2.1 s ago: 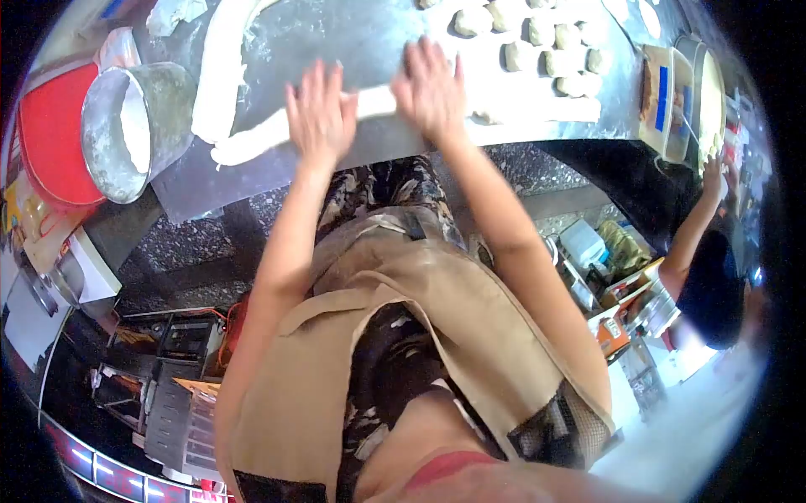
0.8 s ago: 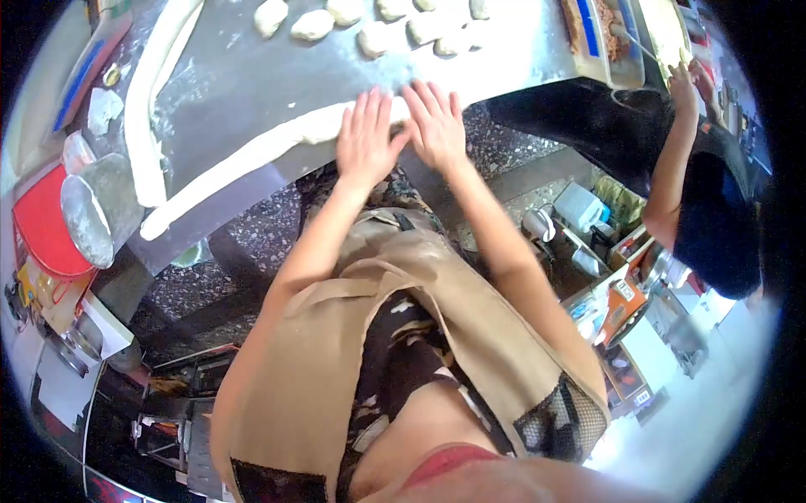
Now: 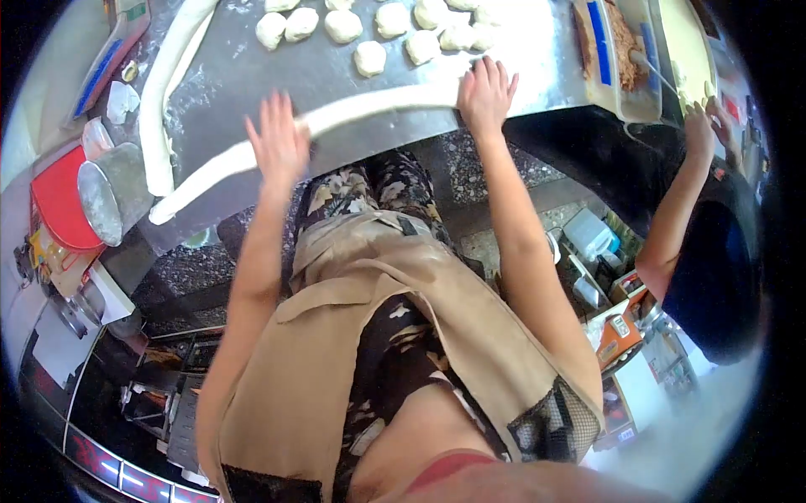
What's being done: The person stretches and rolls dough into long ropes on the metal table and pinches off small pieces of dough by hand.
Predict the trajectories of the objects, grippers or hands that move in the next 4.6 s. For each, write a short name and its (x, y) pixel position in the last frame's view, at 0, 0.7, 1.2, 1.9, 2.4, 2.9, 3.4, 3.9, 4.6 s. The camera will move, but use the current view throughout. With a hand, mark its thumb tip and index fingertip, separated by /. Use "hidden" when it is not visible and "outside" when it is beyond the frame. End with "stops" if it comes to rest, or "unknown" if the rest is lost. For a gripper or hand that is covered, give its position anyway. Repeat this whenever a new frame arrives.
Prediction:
long white dough rope: (330, 116) (309, 131) stops
left hand: (306, 126)/(284, 97) (102, 235)/(89, 243) (92, 235)/(81, 240) (96, 209)/(87, 214) (99, 206)/(89, 209) (88, 220)/(83, 224) (92, 216)/(85, 223) (177, 91)/(159, 78) (276, 35)/(268, 13)
right hand: (466, 75)/(479, 59) (128, 181)/(114, 180) (143, 207)/(146, 202) outside outside (122, 198)/(125, 194) (109, 98)/(112, 86) outside outside

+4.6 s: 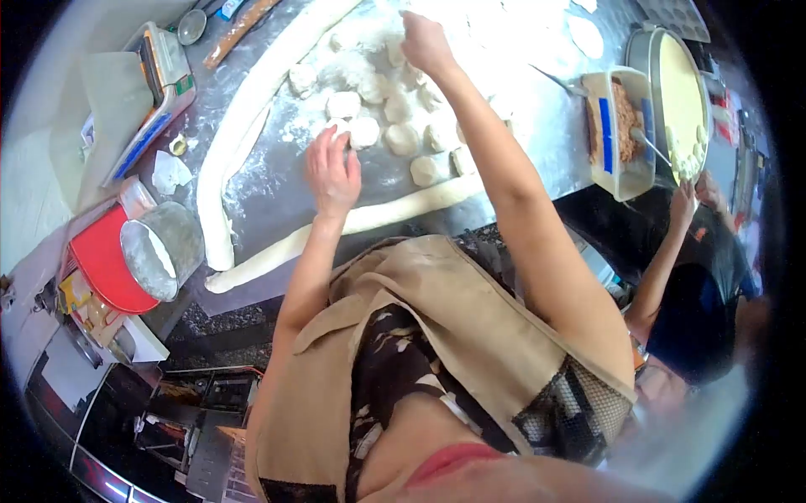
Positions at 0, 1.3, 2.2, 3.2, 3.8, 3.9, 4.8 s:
long white dough rope: (365, 218) (365, 218) (365, 218) (367, 212) (358, 202) (354, 187) (366, 194)
left hand: (351, 155)/(344, 135) (364, 91)/(361, 66) (434, 169)/(442, 147) (403, 227)/(410, 202) (372, 251)/(368, 219) (358, 219)/(347, 189) (494, 195)/(480, 166)
right hand: (405, 30)/(398, 12) (353, 32)/(379, 9) (455, 150)/(474, 119) (465, 155)/(485, 132) (451, 209)/(465, 183) (459, 166)/(471, 143) (484, 191)/(487, 166)

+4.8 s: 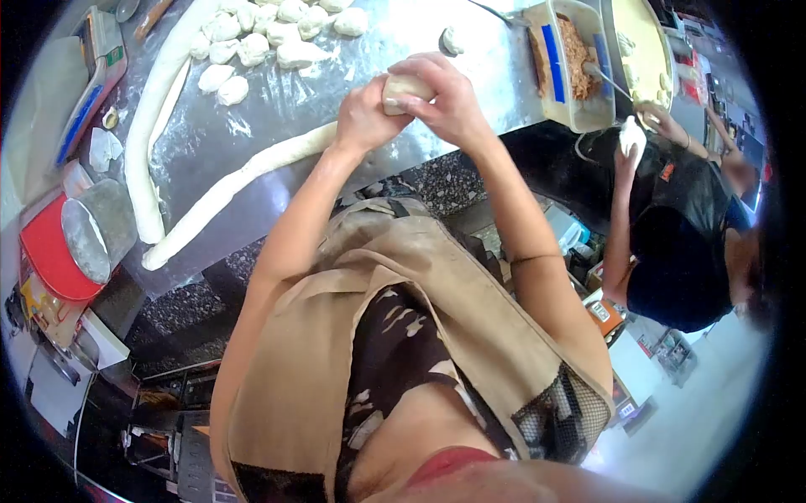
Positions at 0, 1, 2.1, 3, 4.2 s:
long white dough rope: (296, 148) (241, 166) (224, 192) (207, 206) (185, 219)
left hand: (418, 111)/(399, 82) (355, 84)/(350, 75) (352, 131)/(340, 104) (321, 151)/(308, 116) (294, 161)/(286, 143)
right hand: (397, 97)/(398, 68) (354, 114)/(348, 82) (328, 128)/(328, 102) (297, 156)/(297, 119) (250, 154)/(256, 130)

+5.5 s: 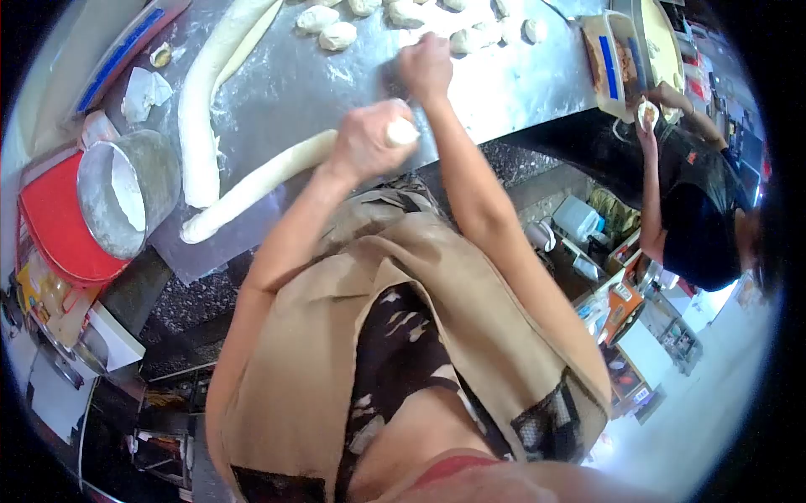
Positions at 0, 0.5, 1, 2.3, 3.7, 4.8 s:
long white dough rope: (296, 158) (274, 175) (270, 178) (364, 139) (378, 150) (352, 149)
left hand: (406, 120)/(396, 109) (366, 133)/(351, 114) (352, 131)/(344, 125) (396, 140)/(388, 115) (277, 210)/(258, 196) (440, 119)/(430, 105)
right hand: (406, 47)/(421, 44) (351, 127)/(345, 106) (322, 114)/(337, 99) (445, 100)/(439, 82) (509, 102)/(502, 106) (430, 83)/(436, 86)

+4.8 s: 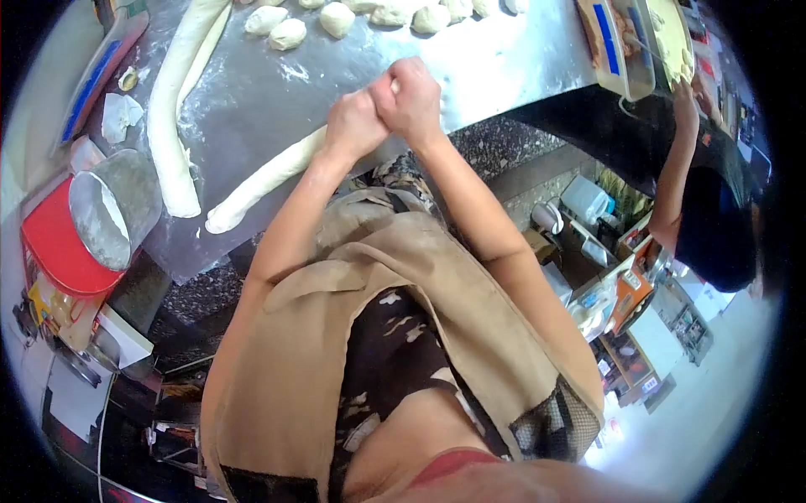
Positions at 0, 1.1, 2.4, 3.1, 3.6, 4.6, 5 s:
long white dough rope: (302, 153) (271, 177) (238, 200) (240, 191) (241, 182) (235, 150) (220, 159)
left hand: (397, 110)/(387, 95) (350, 123)/(337, 111) (292, 155)/(279, 130) (282, 161)/(269, 156) (282, 155)/(265, 131) (263, 148)/(234, 125) (236, 153)/(224, 143)
right hand: (379, 72)/(388, 74) (341, 54)/(354, 41) (280, 167)/(275, 134) (299, 85)/(296, 54) (242, 160)/(243, 134) (227, 162)/(227, 136) (196, 158)/(200, 146)

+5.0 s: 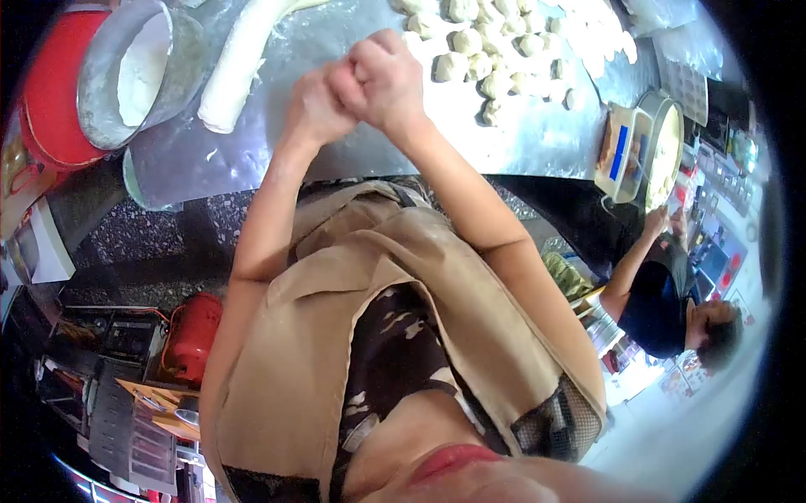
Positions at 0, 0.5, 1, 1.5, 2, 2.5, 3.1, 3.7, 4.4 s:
long white dough rope: (353, 86) (327, 89) (342, 106) (314, 153) (415, 135) (460, 191) (428, 135) (429, 124) (382, 135)
left hand: (366, 92)/(357, 74) (362, 104)/(357, 78) (359, 121)/(349, 102) (327, 130)/(330, 126) (414, 150)/(416, 120) (470, 212)/(475, 193) (441, 164)/(424, 78) (430, 137)/(419, 104) (412, 167)/(392, 147)
right hand: (339, 67)/(353, 60) (328, 115)/(322, 71) (330, 100)/(336, 83) (356, 88)/(362, 39) (429, 141)/(436, 117) (447, 96)/(470, 88) (438, 140)/(438, 126) (428, 108)/(434, 103) (456, 100)/(479, 93)

